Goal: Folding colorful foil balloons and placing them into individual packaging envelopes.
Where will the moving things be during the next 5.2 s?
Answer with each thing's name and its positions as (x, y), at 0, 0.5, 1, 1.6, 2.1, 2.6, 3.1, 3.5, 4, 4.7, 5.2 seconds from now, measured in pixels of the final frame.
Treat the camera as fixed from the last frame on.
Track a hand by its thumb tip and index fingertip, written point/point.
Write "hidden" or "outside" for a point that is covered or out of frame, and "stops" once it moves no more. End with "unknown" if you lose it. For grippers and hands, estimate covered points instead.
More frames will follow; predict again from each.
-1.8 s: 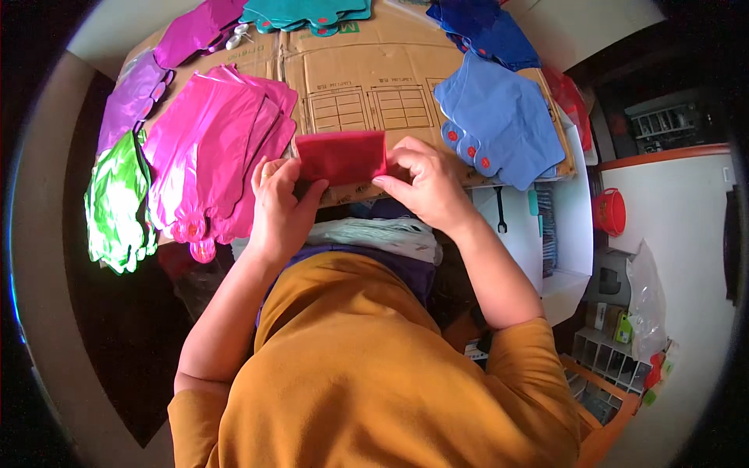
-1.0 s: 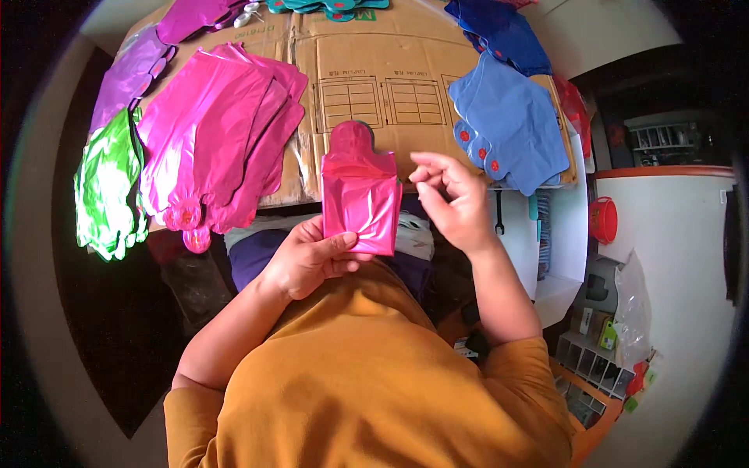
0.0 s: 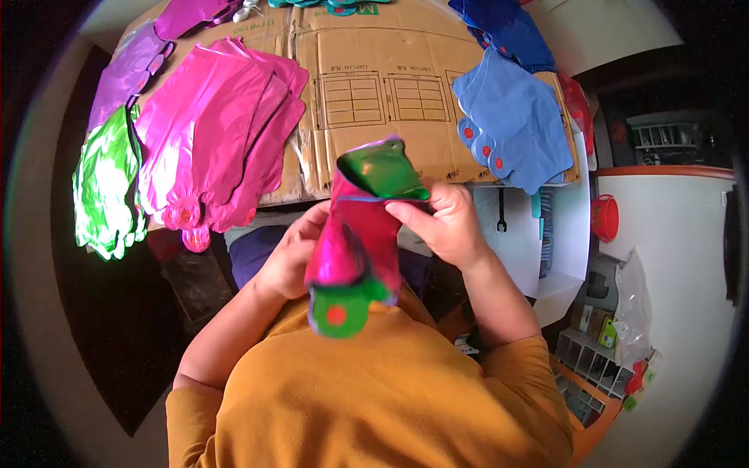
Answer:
folded pink and green foil balloon bundle: (360, 232) (379, 186) (377, 182) (361, 169) (353, 142) (354, 140) (376, 140) (381, 139) (380, 138) (353, 139) (354, 140)
left hand: (331, 241)/(354, 201) (375, 271)/(393, 257) (393, 253)/(409, 241) (392, 247)/(404, 230) (379, 224)/(392, 227) (332, 149)/(331, 64) (341, 164)/(335, 90) (345, 174)/(343, 97) (348, 176)/(342, 98) (346, 170)/(340, 81) (341, 168)/(330, 77)
right hand: (389, 207)/(386, 197) (395, 134)/(396, 129) (387, 129)/(405, 90) (366, 171)/(371, 131) (345, 158)/(362, 105) (347, 168)/(364, 97) (402, 127)/(413, 102) (412, 162)/(417, 139) (412, 194)/(430, 163) (354, 136)/(363, 103) (343, 141)/(339, 109)

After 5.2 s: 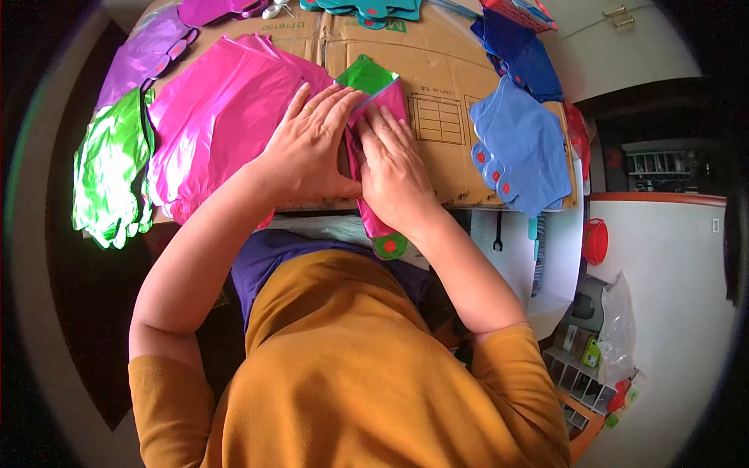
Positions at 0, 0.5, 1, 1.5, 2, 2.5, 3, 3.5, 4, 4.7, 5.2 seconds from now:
folded pink and green foil balloon bundle: (374, 154) (377, 154) (378, 153) (375, 152) (376, 155) (379, 182) (378, 185) (381, 181) (388, 140) (370, 119) (366, 116)
left hand: (358, 180)/(360, 90) (360, 186)/(374, 98) (359, 194)/(376, 135) (358, 195)/(374, 137) (355, 194)/(371, 136) (343, 206)/(367, 163) (338, 184)/(362, 167) (341, 184)/(357, 168) (349, 172)/(348, 158) (339, 158)/(332, 146) (365, 174)/(379, 143)
right hand: (364, 154)/(363, 122) (371, 149)/(365, 118) (393, 126)/(384, 87) (378, 177)/(374, 114) (410, 213)/(398, 183) (412, 231)/(396, 208) (411, 193)/(402, 173) (413, 185)/(408, 173) (401, 166)/(405, 163) (391, 155)/(406, 161) (392, 153)/(405, 160)

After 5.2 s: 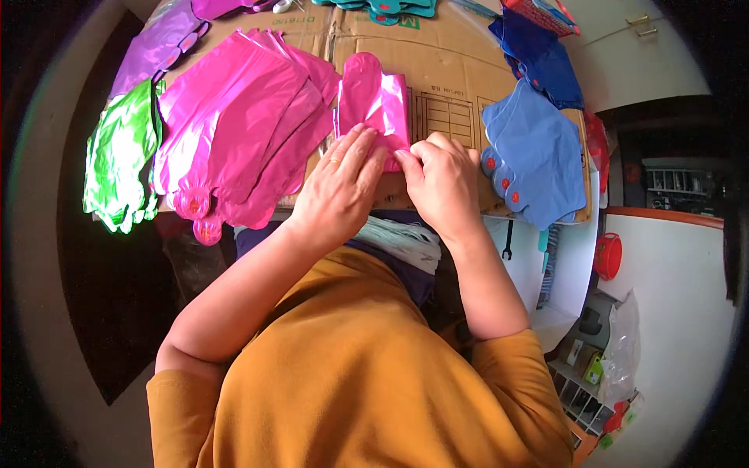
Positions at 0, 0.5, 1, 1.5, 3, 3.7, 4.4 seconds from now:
folded pink and green foil balloon bundle: (372, 115) (369, 126) (373, 212) (369, 211) (370, 210) (374, 145) (363, 215)
left hand: (368, 175)/(384, 143) (364, 183)/(325, 94) (340, 219)/(368, 192) (340, 213)/(354, 194) (334, 218)/(348, 199) (338, 204)/(338, 189) (332, 218)/(339, 209)
right hand: (398, 155)/(411, 163) (392, 175)/(408, 177) (402, 219)/(397, 208) (397, 214)/(394, 201) (401, 213)/(394, 200) (387, 196)/(404, 195) (394, 218)/(386, 208)

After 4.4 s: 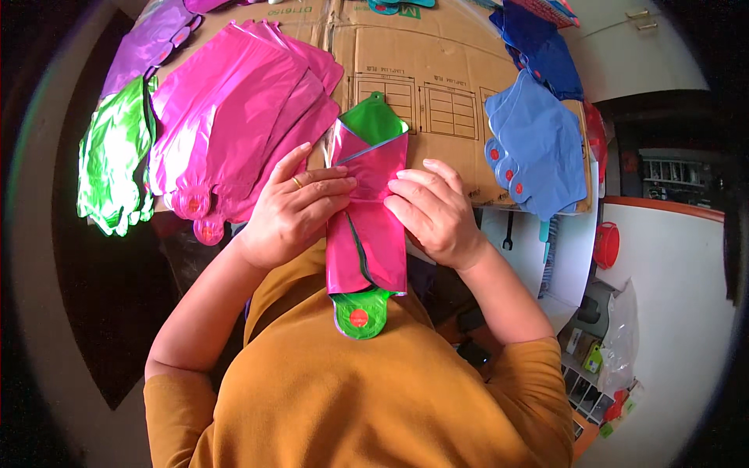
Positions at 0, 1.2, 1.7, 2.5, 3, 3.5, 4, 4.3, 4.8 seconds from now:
folded pink and green foil balloon bundle: (367, 208) (369, 120) (374, 128) (372, 142) (386, 181) (398, 186) (398, 180) (396, 189) (401, 152)
left hand: (335, 212)/(343, 202) (384, 208)/(416, 180) (380, 203)/(383, 140) (357, 194)/(366, 142) (344, 213)/(373, 184) (353, 204)/(369, 186) (354, 185)/(370, 174) (351, 192)/(369, 177) (366, 169)/(355, 108)
right hand: (399, 211)/(391, 201) (390, 179)/(403, 186) (397, 176)/(409, 142) (389, 188)/(386, 128) (426, 205)/(403, 167) (429, 196)/(419, 178) (431, 185)/(425, 175) (425, 195)/(427, 187) (417, 183)/(435, 183)

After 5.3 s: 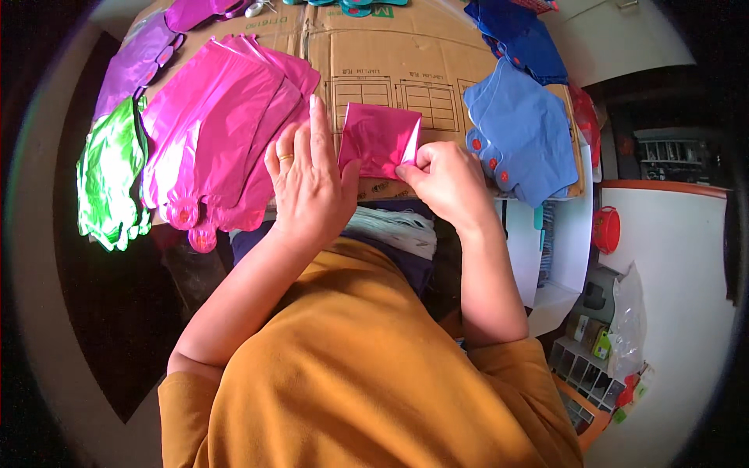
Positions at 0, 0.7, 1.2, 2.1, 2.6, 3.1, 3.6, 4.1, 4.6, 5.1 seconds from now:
folded pink and green foil balloon bundle: (379, 140) (381, 145) (379, 145) (379, 149) (363, 167) (360, 182) (364, 181) (379, 175) (406, 154) (400, 140)
stack of pink foil balloons: (226, 132) (226, 132) (226, 132) (226, 132) (226, 132) (226, 132) (226, 132) (226, 132) (224, 124) (220, 108)
left hand: (344, 161)/(313, 96) (401, 206)/(402, 133) (400, 203)/(398, 129) (399, 206)/(395, 130) (362, 222)/(358, 217) (350, 199)/(364, 206) (350, 196)/(360, 213) (350, 193)/(352, 210) (291, 178)/(253, 95) (265, 120)/(253, 71)
right hand: (401, 167)/(415, 175) (415, 179)/(443, 112) (407, 179)/(420, 180) (396, 177)/(399, 127) (383, 196)/(379, 148) (413, 203)/(399, 225) (395, 218)/(381, 218) (388, 209)/(376, 204) (407, 172)/(402, 147) (403, 151)/(397, 149)

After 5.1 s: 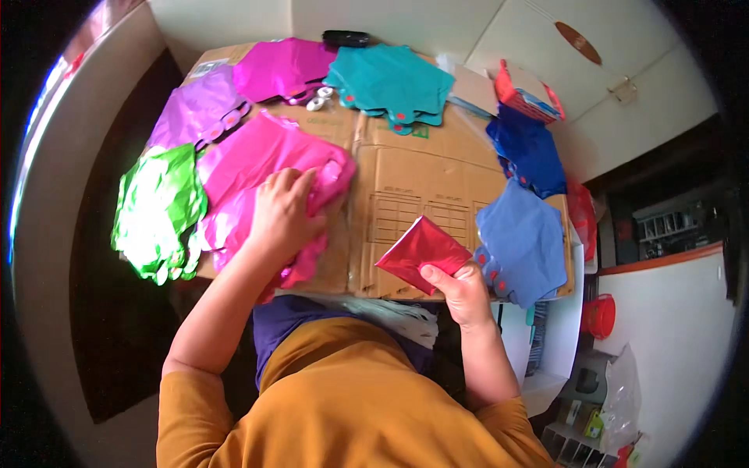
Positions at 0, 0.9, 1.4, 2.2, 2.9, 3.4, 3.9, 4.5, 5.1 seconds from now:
folded pink and green foil balloon bundle: (424, 254) (509, 247) (472, 221) (387, 300) (378, 289) (375, 293) (385, 287) (382, 290) (386, 297)
brown packaging card with blue barcode flap: (473, 90) (475, 86) (421, 237) (387, 276) stops
left hand: (315, 214)/(312, 168) (465, 93)/(464, 94) (387, 284)/(387, 276) (381, 324)/(388, 315) (376, 308)/(381, 307) (369, 301)/(380, 300) (369, 302)/(378, 310) (368, 304)/(377, 312) (367, 310)/(377, 317)
right hand: (425, 263)/(420, 260) (506, 256)/(507, 246) (475, 236)/(469, 231) (389, 310)/(383, 306) (369, 310)/(361, 265) (369, 322)/(359, 267) (433, 255)/(428, 232) (444, 139)/(445, 138) (312, 121)/(312, 113)

